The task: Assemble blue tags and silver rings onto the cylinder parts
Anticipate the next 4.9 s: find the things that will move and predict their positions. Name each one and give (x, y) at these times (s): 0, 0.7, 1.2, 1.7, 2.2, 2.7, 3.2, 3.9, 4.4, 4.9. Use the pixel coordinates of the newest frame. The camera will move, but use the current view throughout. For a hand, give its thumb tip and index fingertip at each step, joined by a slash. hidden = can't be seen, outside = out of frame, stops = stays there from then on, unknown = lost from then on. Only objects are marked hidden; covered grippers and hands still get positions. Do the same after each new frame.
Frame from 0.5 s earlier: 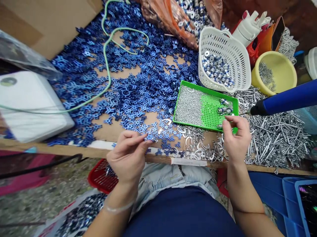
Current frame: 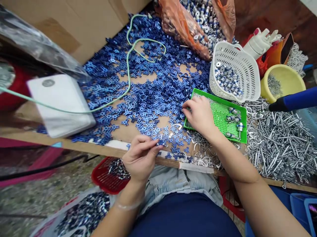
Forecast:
blue tag: (161, 143) (162, 145) (163, 146) (172, 148) (183, 158) (190, 167) (186, 162) (183, 155) (191, 141) (195, 152)
silver C-shaped ring: (165, 137) (165, 138) (164, 136) (173, 141) (183, 153) (185, 162) (182, 161) (179, 155) (182, 152) (187, 148)
silver C-shaped ring: (178, 126) hidden hidden hidden (186, 152) (191, 162) (192, 159) (190, 152) (203, 137) (205, 145)
silver and blue cylinder part: (240, 127) (240, 127) (240, 127) (240, 127) (240, 127) (240, 127) (240, 127) (236, 126) (196, 164) (208, 163)
left hand: (162, 144)/(156, 141) (163, 147)/(159, 142) (164, 148)/(160, 142) (170, 149)/(171, 145) (178, 158)/(184, 157) (191, 172)/(192, 162) (187, 165)/(192, 161) (184, 158)/(184, 152) (194, 143)/(198, 134) (197, 157)/(201, 148)
right hand: (184, 109)/(184, 109) (177, 110)/(176, 113) (164, 116)/(168, 114) (178, 150)/(183, 151) (184, 156)/(186, 152) (191, 171)/(191, 166) (239, 140)/(236, 138) (241, 132)/(240, 134) (197, 171)/(197, 154) (211, 179)/(215, 160)

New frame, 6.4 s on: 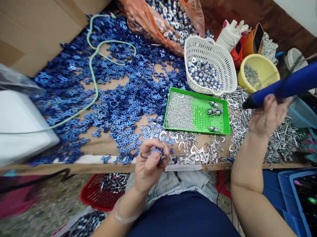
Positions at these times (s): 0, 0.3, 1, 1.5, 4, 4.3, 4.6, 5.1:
blue electric screwdriver: hidden (280, 94) (280, 93) (282, 116) (271, 83) stops
blue tag: (158, 152) (165, 158) (184, 163) (184, 164) hidden hidden hidden hidden
silver and blue cylinder part: (160, 157) (166, 160) (185, 164) (185, 165) hidden hidden hidden hidden
left hand: (158, 153)/(161, 150) (172, 156)/(176, 154) (191, 162)/(192, 165) (192, 162)/(192, 166) (145, 186)/(146, 183) (159, 161)/(158, 162) unknown

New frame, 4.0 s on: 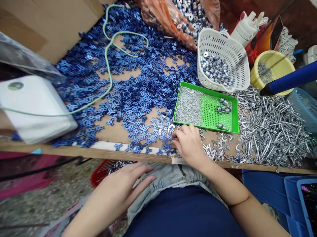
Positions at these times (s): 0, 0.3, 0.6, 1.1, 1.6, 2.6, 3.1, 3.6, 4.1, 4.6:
blue tag: hidden hidden (186, 162) (184, 159) (189, 158) (198, 160) (200, 165) (199, 157) (198, 171) (195, 167)
left hand: (154, 175)/(154, 172) (168, 152)/(166, 153) unknown
right hand: (173, 140)/(174, 137) (172, 143)/(174, 141) (196, 162)/(193, 161) (247, 125)/(246, 124) (248, 131)/(249, 131) (208, 159)/(206, 157) (205, 162)/(210, 158) (202, 159)/(198, 160) (200, 154)/(199, 157) (206, 139)/(204, 138)

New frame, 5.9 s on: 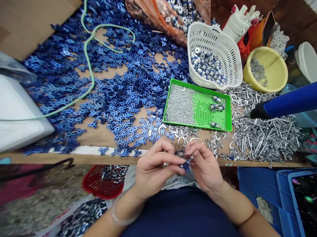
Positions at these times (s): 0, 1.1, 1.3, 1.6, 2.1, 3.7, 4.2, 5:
blue tag: (186, 166) (180, 155) (179, 153) (166, 151) (136, 146) (129, 150) (129, 149) (132, 148)
silver C-shaped ring: (190, 160) (189, 155) (187, 157) (168, 145) hidden (130, 143) (130, 142) (133, 140)
left hand: (184, 169)/(185, 163) (178, 159)/(177, 152) (177, 157)/(175, 151) (164, 155)/(162, 151) (136, 147)/(129, 145) (131, 151)/(123, 150) (131, 150)/(125, 150) (133, 149)/(127, 148)
right hand: (192, 152)/(187, 156) (196, 159)/(195, 157) (188, 162)/(189, 158) (181, 158)/(180, 148) (153, 111)/(153, 115) unknown

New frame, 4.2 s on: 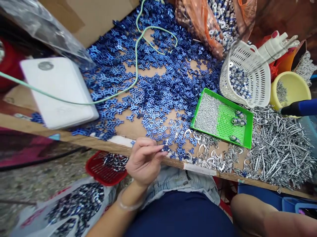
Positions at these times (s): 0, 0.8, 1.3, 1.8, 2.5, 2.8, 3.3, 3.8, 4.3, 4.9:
blue tag: (165, 148) (166, 147) (172, 151) (196, 167) (201, 171) (204, 176) (198, 191) (194, 167) (196, 161) (203, 157)
silver C-shaped ring: (166, 142) (167, 140) (174, 144) (195, 161) (196, 167) (197, 170) (194, 185) (190, 165) (192, 159) (198, 153)
silver C-shaped ring: hidden hidden hidden (200, 160) (201, 166) (203, 168) (196, 180) (198, 158) (200, 153) (209, 151)
silver and blue cylinder part: (234, 138) (234, 138) (234, 138) (234, 138) (234, 138) (234, 138) (234, 138) (234, 138) (230, 129) (212, 164)
left hand: (166, 149)/(163, 148) (166, 148)/(162, 146) (172, 152)/(169, 150) (192, 167)/(191, 166) (191, 174)/(196, 175) (196, 180)/(200, 177) (196, 194)/(197, 183) (193, 169)/(202, 164) (196, 166)/(201, 158) (205, 162)/(205, 152)

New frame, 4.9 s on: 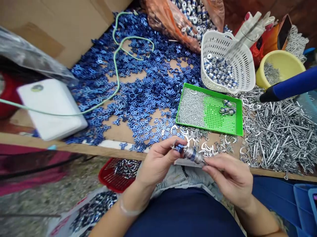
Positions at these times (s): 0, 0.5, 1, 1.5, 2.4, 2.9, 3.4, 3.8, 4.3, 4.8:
blue electric screwdriver: (291, 88) (291, 88) (291, 88) (291, 88) (291, 88) (291, 88) (303, 98) (312, 106) outside hidden
blue tag: (179, 148) (178, 160) (180, 167) (184, 169) (185, 164) (186, 165) (195, 159) stops
silver C-shaped ring: (174, 145) (173, 159) (172, 168) (189, 170) (187, 171) hidden hidden hidden hidden hidden
silver C-shaped ring: (185, 142) (181, 147) hidden hidden hidden hidden hidden hidden hidden hidden
silver and blue cylinder part: (193, 155) (191, 164) (190, 166) (180, 170) (182, 166) (184, 166) (191, 160) stops
left hand: (179, 152)/(184, 144) (182, 165)/(189, 155) (178, 171)/(189, 164) (192, 173)/(195, 170) (190, 164)/(193, 158) (191, 171)/(194, 170) (201, 164)/(200, 165) (200, 163)/(199, 163) (200, 165)/(201, 164) (201, 166)/(202, 164)
right hand: (206, 170)/(203, 163) (199, 175)/(199, 170) (196, 171)/(200, 167) (196, 181)/(200, 159) (204, 175)/(202, 150) (302, 109)/(313, 97) unknown

